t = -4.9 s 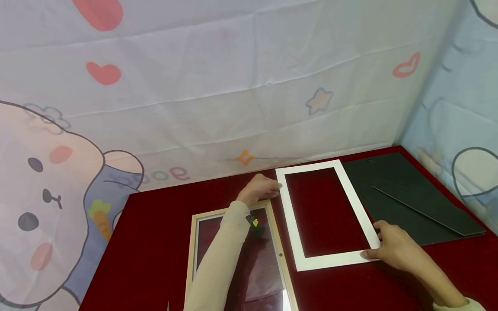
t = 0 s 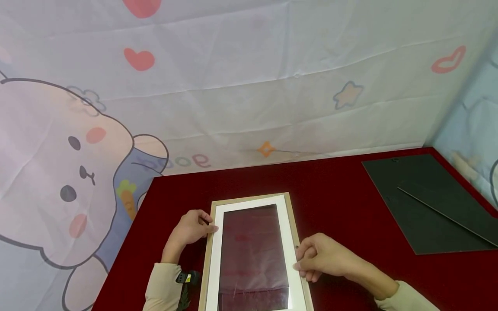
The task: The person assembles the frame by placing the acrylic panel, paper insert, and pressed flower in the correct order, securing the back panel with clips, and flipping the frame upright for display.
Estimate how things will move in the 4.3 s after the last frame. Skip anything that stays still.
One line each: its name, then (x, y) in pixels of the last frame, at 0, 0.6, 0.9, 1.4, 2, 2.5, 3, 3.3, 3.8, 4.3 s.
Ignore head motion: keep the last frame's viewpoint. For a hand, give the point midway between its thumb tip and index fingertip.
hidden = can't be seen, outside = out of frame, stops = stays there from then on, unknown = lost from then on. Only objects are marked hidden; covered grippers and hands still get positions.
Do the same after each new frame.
left hand: (214, 222) (214, 222) (214, 222) (208, 225) (186, 246) (183, 260) (169, 271) (163, 276) (166, 279) (171, 284)
right hand: (291, 258) (288, 254) (288, 255) (287, 232) (270, 211) stops

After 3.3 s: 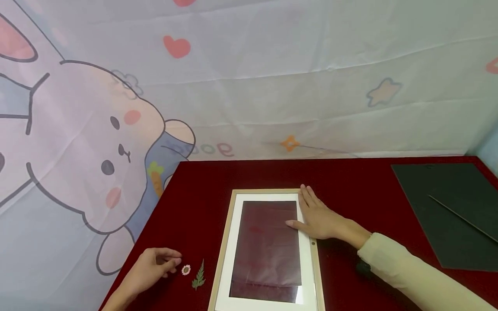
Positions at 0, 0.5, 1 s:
left hand: (183, 254) (185, 257) (190, 262)

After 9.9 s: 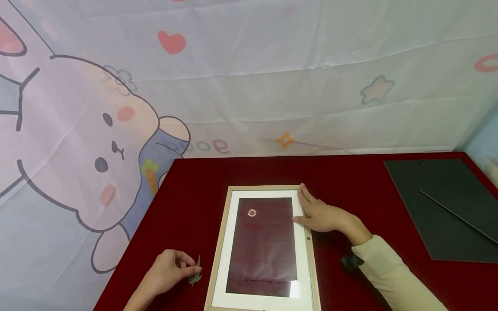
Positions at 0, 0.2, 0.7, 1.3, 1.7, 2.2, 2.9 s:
green pressed fern leaf: (195, 274) (196, 275) (196, 276) (201, 260) (218, 242) (243, 227) (265, 218)
left hand: (200, 263) (200, 265) (199, 264) (205, 248) (220, 232) (244, 218) (266, 210)

